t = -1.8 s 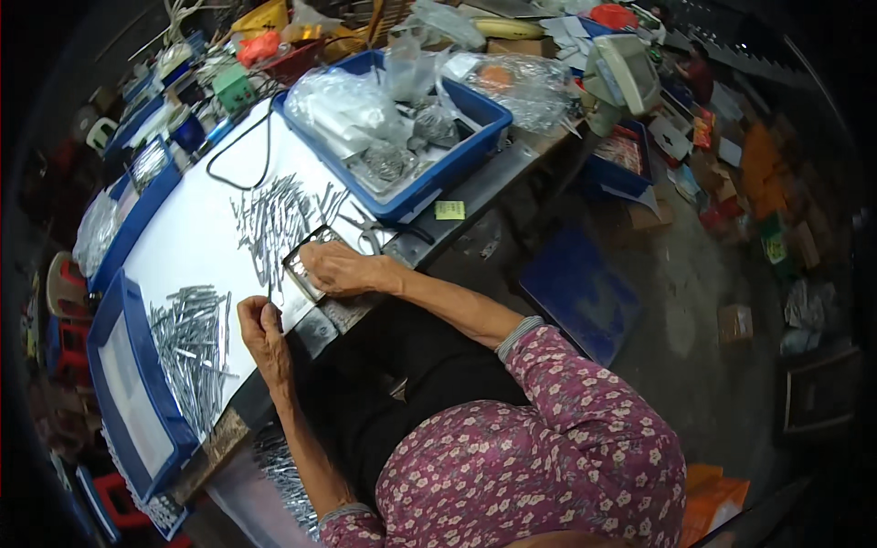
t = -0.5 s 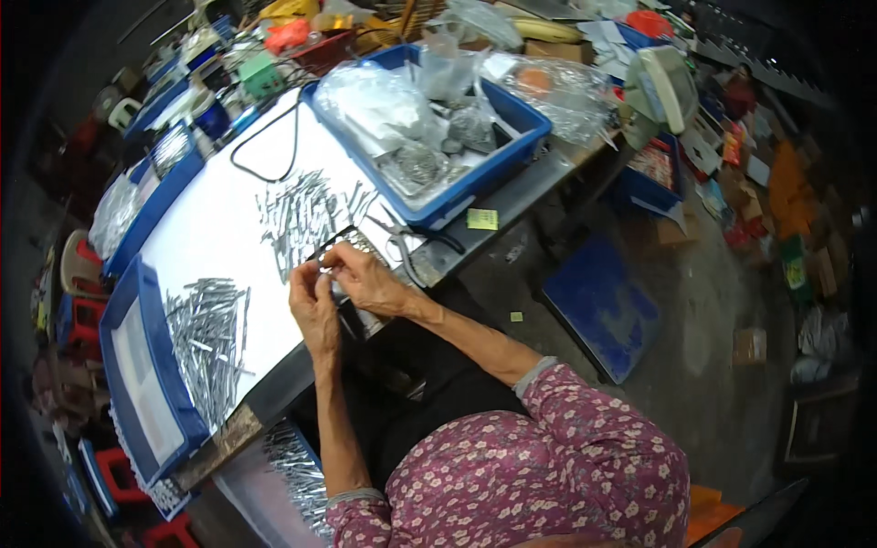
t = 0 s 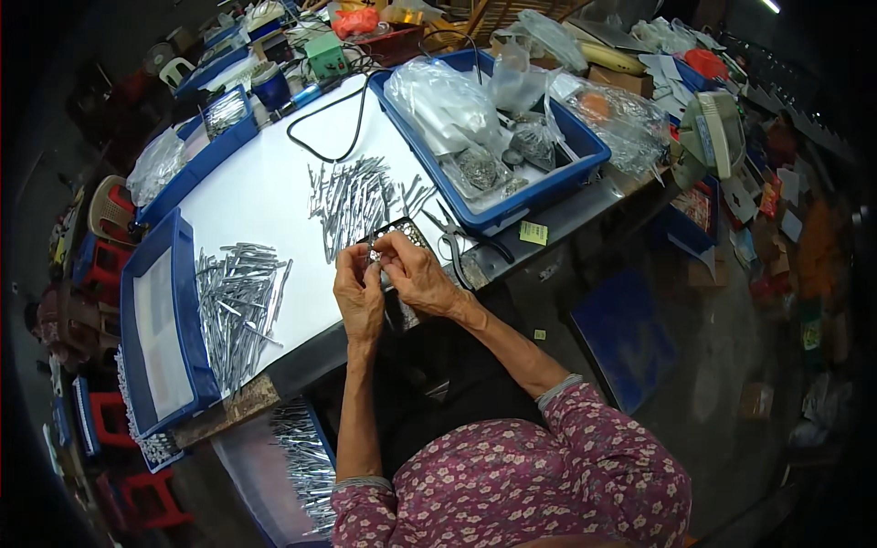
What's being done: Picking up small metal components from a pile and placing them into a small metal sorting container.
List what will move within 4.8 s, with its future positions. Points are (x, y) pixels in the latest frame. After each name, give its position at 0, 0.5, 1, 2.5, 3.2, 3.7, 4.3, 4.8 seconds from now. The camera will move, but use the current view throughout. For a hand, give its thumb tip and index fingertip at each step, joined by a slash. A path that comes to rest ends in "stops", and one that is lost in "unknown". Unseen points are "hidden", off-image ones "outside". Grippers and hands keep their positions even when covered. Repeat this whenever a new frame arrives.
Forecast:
thin silver metal strip: (373, 255) (370, 260) (374, 262) (383, 265) (385, 271) (393, 269) stops
left hand: (373, 264)/(369, 251) (373, 262)/(366, 247) (375, 264)/(367, 249) (375, 271)/(378, 266) (376, 275)/(379, 274) (384, 274)/(390, 271) (390, 276)/(392, 274) (391, 279)/(389, 272)
right hand: (390, 262)/(381, 248) (389, 266)/(388, 264) (391, 267)/(394, 265) stops

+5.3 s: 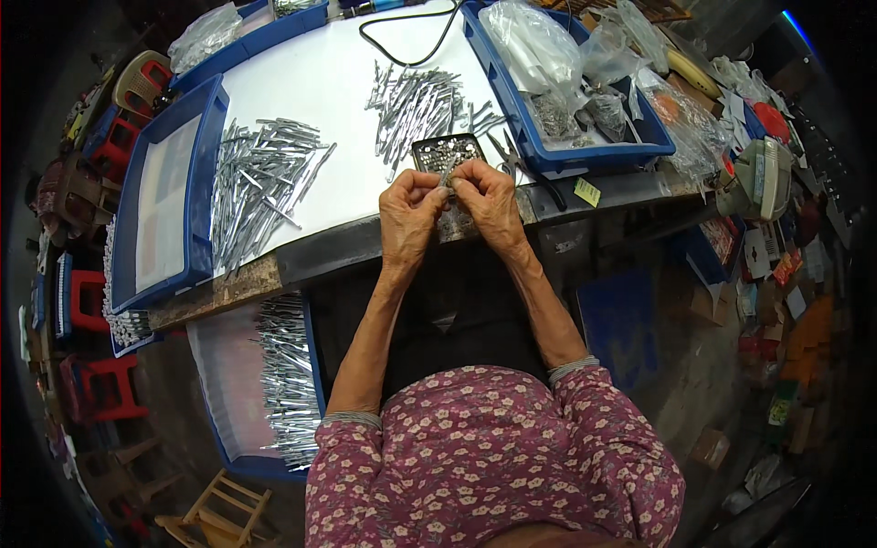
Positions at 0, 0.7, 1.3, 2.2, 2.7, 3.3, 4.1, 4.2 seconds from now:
thin silver metal strip: (445, 182) (444, 182) (441, 177) (437, 171) (438, 179) (418, 178) (403, 188) (403, 188)
left hand: (445, 190)/(442, 186) (444, 192)/(440, 185) (435, 187)/(434, 188) (433, 180)/(435, 183) (434, 189)/(434, 192) (416, 194)/(414, 182) (413, 186)/(417, 182) (413, 187)/(417, 183)
right hand: (455, 180)/(452, 184) (451, 182)/(450, 190) (447, 177)/(445, 186) (445, 147)/(449, 169) (446, 155)/(457, 172) (454, 156)/(455, 158) (438, 165)/(445, 161) (437, 165)/(444, 161)

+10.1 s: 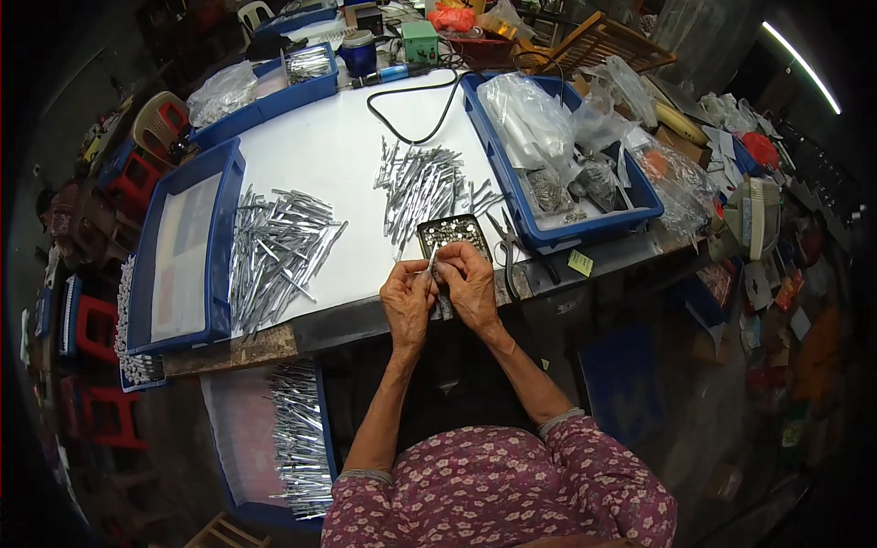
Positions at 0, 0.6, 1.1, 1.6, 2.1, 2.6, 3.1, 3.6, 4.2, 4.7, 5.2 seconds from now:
right hand: (439, 264)/(439, 257) (441, 264)/(440, 258) (443, 261)/(441, 255) (440, 263)/(442, 253) (438, 263)/(442, 252) (440, 260)/(444, 249) (438, 265)/(440, 249) (441, 272)/(450, 253) (445, 262)/(451, 245) (454, 244)/(446, 242) (440, 250)/(447, 232)

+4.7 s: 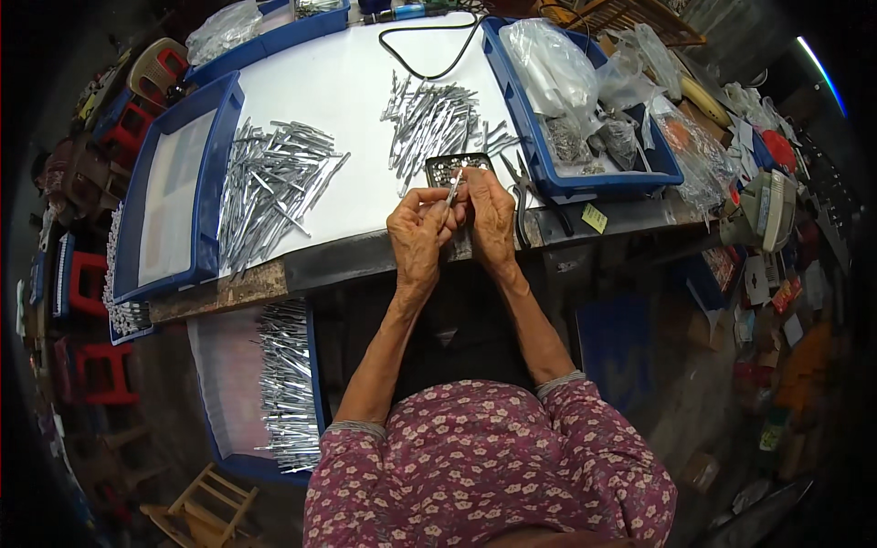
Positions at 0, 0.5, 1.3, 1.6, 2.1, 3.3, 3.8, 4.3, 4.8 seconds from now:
thin silver metal strip: (452, 190) (447, 187) (442, 173) hidden hidden hidden hidden hidden hidden
thin silver metal strip: hidden hidden hidden hidden hidden (330, 174) (346, 185) (366, 199) (379, 168)
left hand: (444, 199)/(449, 198) (439, 200)/(444, 195) (432, 184)/(437, 181) (413, 142)/(420, 127) (338, 185)/(339, 172) (332, 210)/(330, 195) (339, 205)/(336, 207) (353, 187)/(349, 189) (383, 179)/(378, 182)
right hand: (465, 180)/(455, 178) (449, 186)/(458, 168) (453, 174)/(456, 153) (457, 197)/(457, 179) (459, 207)/(456, 192) (472, 193)/(474, 189) (460, 192)/(470, 187) (461, 193)/(471, 191) (471, 186)/(479, 184)

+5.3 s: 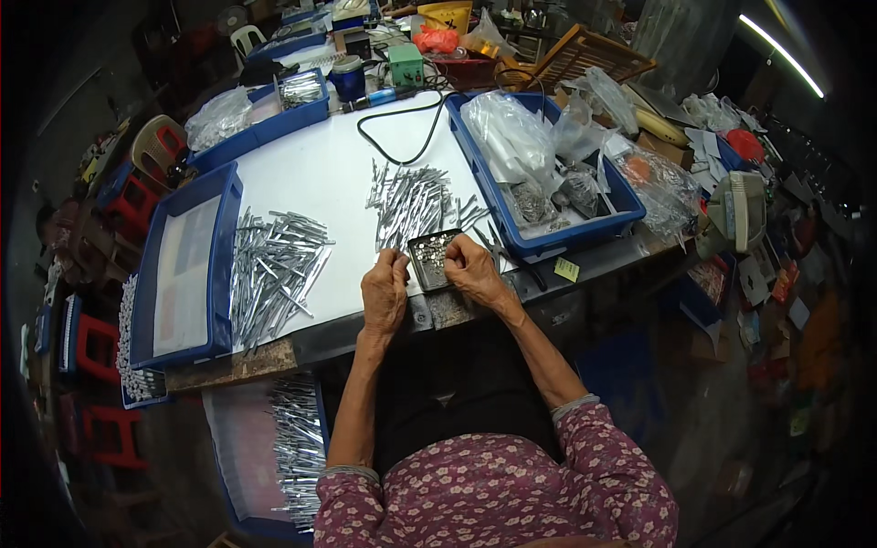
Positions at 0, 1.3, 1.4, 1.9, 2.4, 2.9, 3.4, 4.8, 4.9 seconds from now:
thin silver metal strip: (401, 247) (433, 255) (433, 256) (435, 255) (434, 251) (435, 243) (434, 250) (438, 271) (438, 271)
left hand: (402, 255)/(401, 265) (432, 260)/(430, 263) (432, 261)/(429, 262) (433, 261)/(428, 262) (434, 256)/(432, 260) (438, 255)/(435, 260) (433, 268)/(447, 263) (431, 280)/(436, 276) (431, 280)/(436, 276)
right hand: (447, 260)/(452, 256) (442, 265)/(445, 254) (443, 265)/(446, 255) (443, 265)/(448, 257) (444, 262)/(443, 266) (449, 263)/(448, 267) (455, 259)/(452, 262) (448, 271)/(446, 275) (448, 272)/(447, 276)

